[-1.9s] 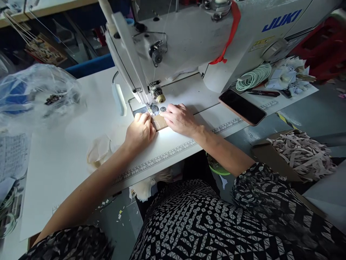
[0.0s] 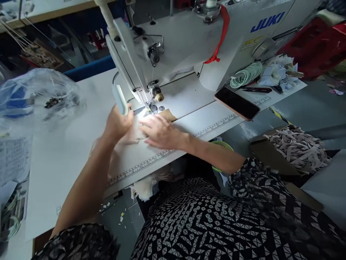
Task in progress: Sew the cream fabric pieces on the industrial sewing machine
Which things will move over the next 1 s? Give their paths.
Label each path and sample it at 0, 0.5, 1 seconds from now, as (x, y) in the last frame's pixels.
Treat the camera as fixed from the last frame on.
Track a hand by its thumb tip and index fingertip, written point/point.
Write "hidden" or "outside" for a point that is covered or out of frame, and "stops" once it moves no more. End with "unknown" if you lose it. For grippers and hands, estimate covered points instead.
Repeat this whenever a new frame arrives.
single cream fabric piece: (127, 147) (140, 180) (159, 178)
left hand: (132, 114)/(134, 110) (114, 177)/(107, 187) (132, 192)/(130, 194)
right hand: (144, 139)/(141, 131) (163, 182)/(164, 184) (177, 161)/(181, 164)

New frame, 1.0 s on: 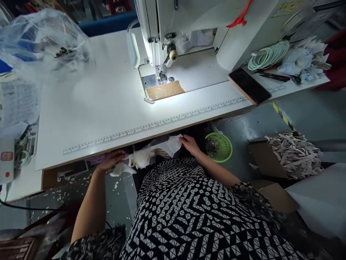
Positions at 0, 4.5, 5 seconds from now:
bundle of cream fabric pieces: (142, 159) (144, 174) (142, 177)
black smartphone in pink case: (249, 86) (79, 128) (53, 139)
left hand: (131, 153)/(128, 157) (145, 175)/(142, 177) (144, 175)/(141, 179)
right hand: (176, 137)/(180, 141) (91, 137)/(96, 122) unknown

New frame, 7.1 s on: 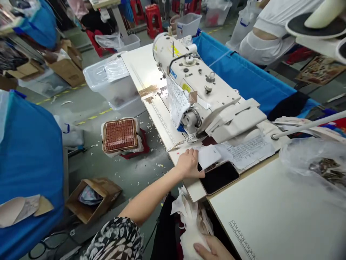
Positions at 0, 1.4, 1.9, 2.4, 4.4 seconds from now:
bundle of cream fabric pieces: (192, 227) (107, 109) (83, 34) (118, 29) (143, 15)
white power bank with cable: (207, 157) (82, 130) (106, 83) (117, 63) hidden
left hand: (202, 174)/(197, 156) (83, 133)/(91, 144) unknown
right hand: (191, 245)/(194, 259) (103, 95)/(113, 113) (79, 12)/(87, 39) (119, 18)/(122, 35) (129, 13)/(133, 25)

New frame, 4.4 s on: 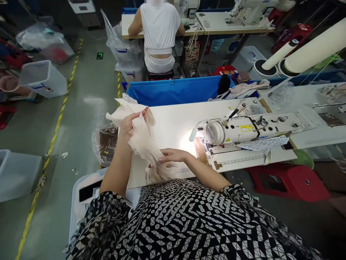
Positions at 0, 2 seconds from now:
left hand: (139, 113)/(142, 109) (138, 165)/(138, 165)
right hand: (156, 162)/(152, 162) (138, 166)/(139, 166)

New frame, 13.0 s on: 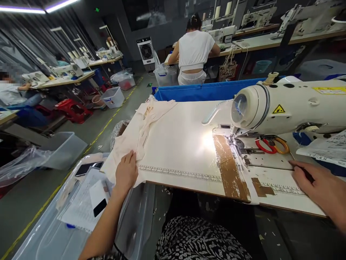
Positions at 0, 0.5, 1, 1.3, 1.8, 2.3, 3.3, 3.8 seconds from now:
wooden-handled awl: (303, 169) (255, 156) (212, 144) (185, 137) (220, 164) (224, 168) outside outside
long cream fabric panel: hidden hidden hidden (162, 144) (193, 171) (192, 150) (258, 219) (257, 206)
left hand: (133, 163)/(134, 153) (130, 156)/(129, 154) (124, 144)/(127, 143) (180, 154)/(180, 153) (156, 110)/(159, 111) (158, 112)/(149, 107) (225, 173)/(225, 156) (227, 168)/(227, 152)

